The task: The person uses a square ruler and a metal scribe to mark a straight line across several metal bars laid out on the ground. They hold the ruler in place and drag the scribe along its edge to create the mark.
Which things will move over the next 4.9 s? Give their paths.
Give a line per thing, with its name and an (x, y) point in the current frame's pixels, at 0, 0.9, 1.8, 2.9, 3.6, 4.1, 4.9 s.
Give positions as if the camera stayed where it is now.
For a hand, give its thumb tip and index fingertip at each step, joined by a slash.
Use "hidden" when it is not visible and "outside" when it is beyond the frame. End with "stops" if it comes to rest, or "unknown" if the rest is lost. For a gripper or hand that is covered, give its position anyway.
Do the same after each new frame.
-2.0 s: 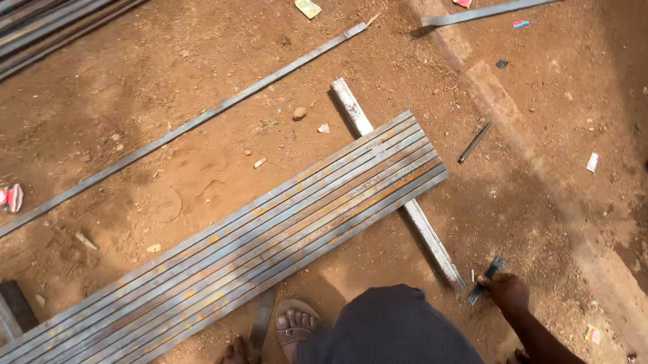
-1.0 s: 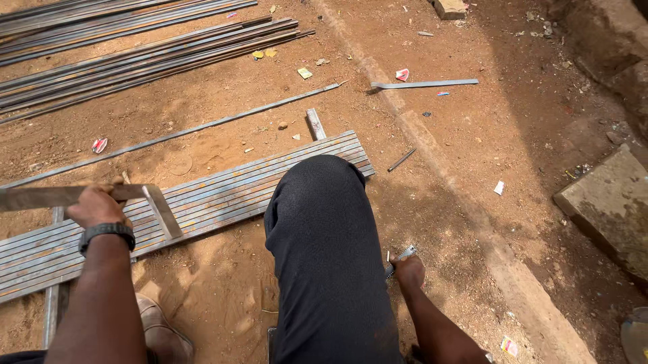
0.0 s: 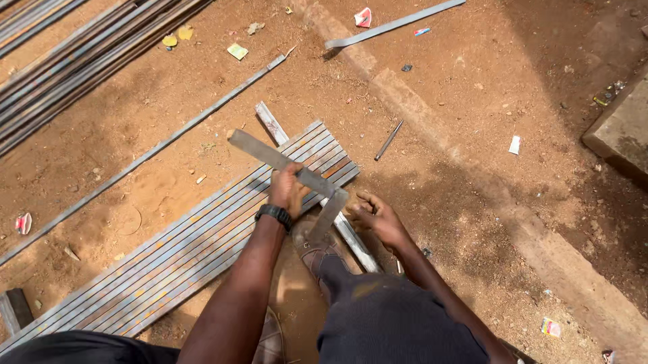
metal L-shaped square ruler: (294, 170) (324, 112) stops
left hand: (298, 165)/(300, 167) (327, 161)/(325, 148) (327, 157)/(326, 143) (331, 162)/(329, 150) (329, 163)/(327, 152) (330, 160)/(327, 148) (323, 117)/(295, 84)
right hand: (357, 207)/(356, 200) (343, 145)/(342, 150) (344, 144)/(345, 142) (347, 135)/(352, 132) (344, 138)/(347, 135) stops

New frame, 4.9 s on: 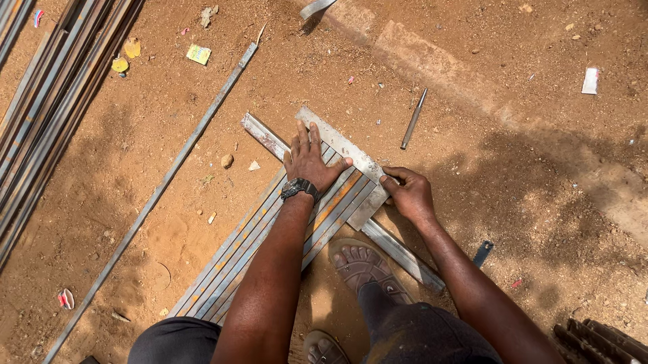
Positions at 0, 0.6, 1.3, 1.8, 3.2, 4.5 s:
pointed metal scribe: (414, 118) (414, 118) (402, 121) (403, 134) (390, 132) (389, 131)
right hand: (382, 180)/(383, 171) (379, 176)/(381, 168) (395, 128)/(410, 119) (399, 140)/(401, 136) (385, 142)/(386, 138) (383, 137)/(384, 133)

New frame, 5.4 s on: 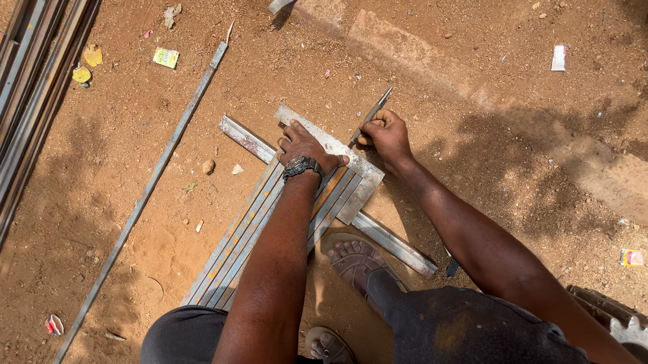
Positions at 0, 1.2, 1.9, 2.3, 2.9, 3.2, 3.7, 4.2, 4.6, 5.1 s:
pointed metal scribe: (371, 116) (359, 117) (355, 112) (354, 109) (346, 106) (345, 107) (331, 101) (325, 96) stops
right hand: (366, 124)/(367, 123) (354, 126)/(356, 124) (350, 121)/(352, 120) (351, 116)/(352, 115) (342, 114)/(343, 113) (342, 113)/(343, 112) (326, 111)/(327, 109) (320, 108)/(323, 106) stops

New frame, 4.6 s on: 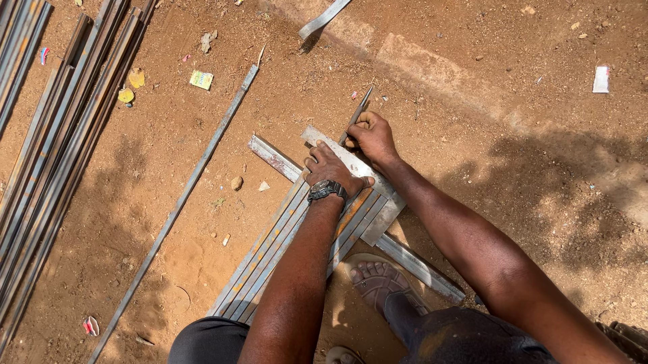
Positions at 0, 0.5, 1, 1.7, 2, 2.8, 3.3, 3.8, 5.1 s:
metal L-shaped square ruler: (355, 166) (356, 166) (356, 165) (356, 167) (366, 168) (369, 171) (367, 168) (367, 167) (370, 163)
pointed metal scribe: (355, 116) (357, 115) (356, 114) (350, 113) (398, 111) (454, 141) stops
left hand: (375, 184)/(320, 144) (376, 185)/(320, 145) (377, 185)/(321, 144) (377, 186)/(321, 145) (381, 187)/(326, 144) (382, 186)/(328, 141) (383, 186)/(328, 142) (383, 185)/(330, 142) (386, 181)/(334, 134)
right hand: (351, 128)/(352, 125) (350, 128)/(352, 126) (351, 124)/(353, 122) (345, 123)/(347, 121) (389, 121)/(391, 118) (404, 201)/(404, 194) (407, 199)/(405, 193) stops

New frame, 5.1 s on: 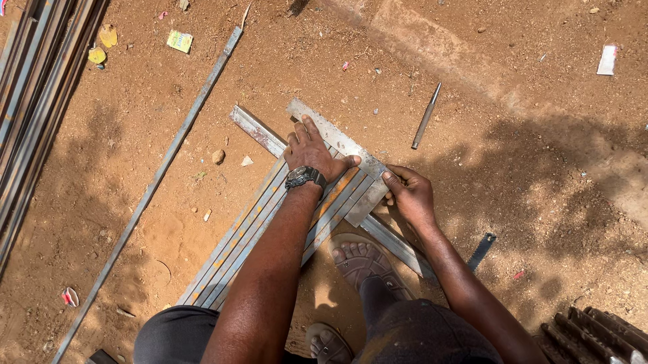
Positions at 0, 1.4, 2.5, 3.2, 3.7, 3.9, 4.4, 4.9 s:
pointed metal scribe: (426, 116) (426, 116) (405, 112) (387, 119) (392, 124) (391, 129) (399, 136) (414, 124)
right hand: (385, 176)/(384, 169) (386, 175)/(383, 170) (401, 115)/(414, 99) (380, 124)/(390, 108) (386, 128)/(396, 112) (388, 136)/(395, 119) (395, 141)/(402, 126) (411, 130)/(423, 112)

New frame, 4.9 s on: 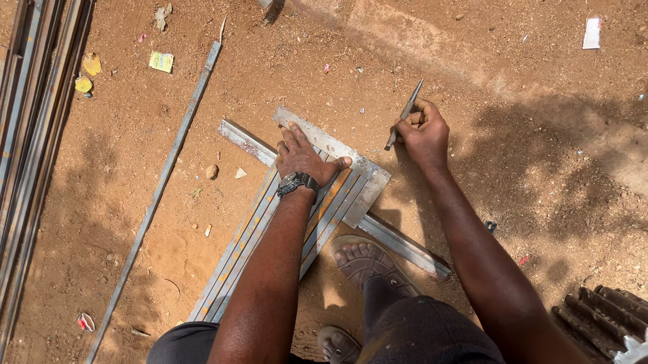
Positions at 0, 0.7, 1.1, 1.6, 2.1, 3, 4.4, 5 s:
metal L-shaped square ruler: (337, 149) (340, 147) (339, 148) (338, 145) (331, 144) (333, 143) (334, 149) (364, 173)
pointed metal scribe: (404, 115) (406, 108) (406, 108) (367, 85) (329, 88) (329, 88) (408, 93) (457, 137)
short dark saw blade piece: (490, 226) (490, 226) (490, 226) (490, 226) (490, 226) (490, 226) (490, 226) (550, 348)
left hand: (352, 163)/(293, 124) (355, 163)/(296, 123) (355, 163)/(296, 124) (352, 161)/(293, 122) (352, 162)/(293, 123) (354, 160)/(296, 122) (351, 166)/(287, 126) (415, 235)/(384, 214)
right hand: (402, 121)/(412, 103) (401, 197)/(405, 186) (407, 135)/(419, 123) (361, 99)/(363, 89) (323, 104)/(325, 95) (323, 102)/(326, 95) (410, 112)/(419, 95) (522, 257)/(538, 247)

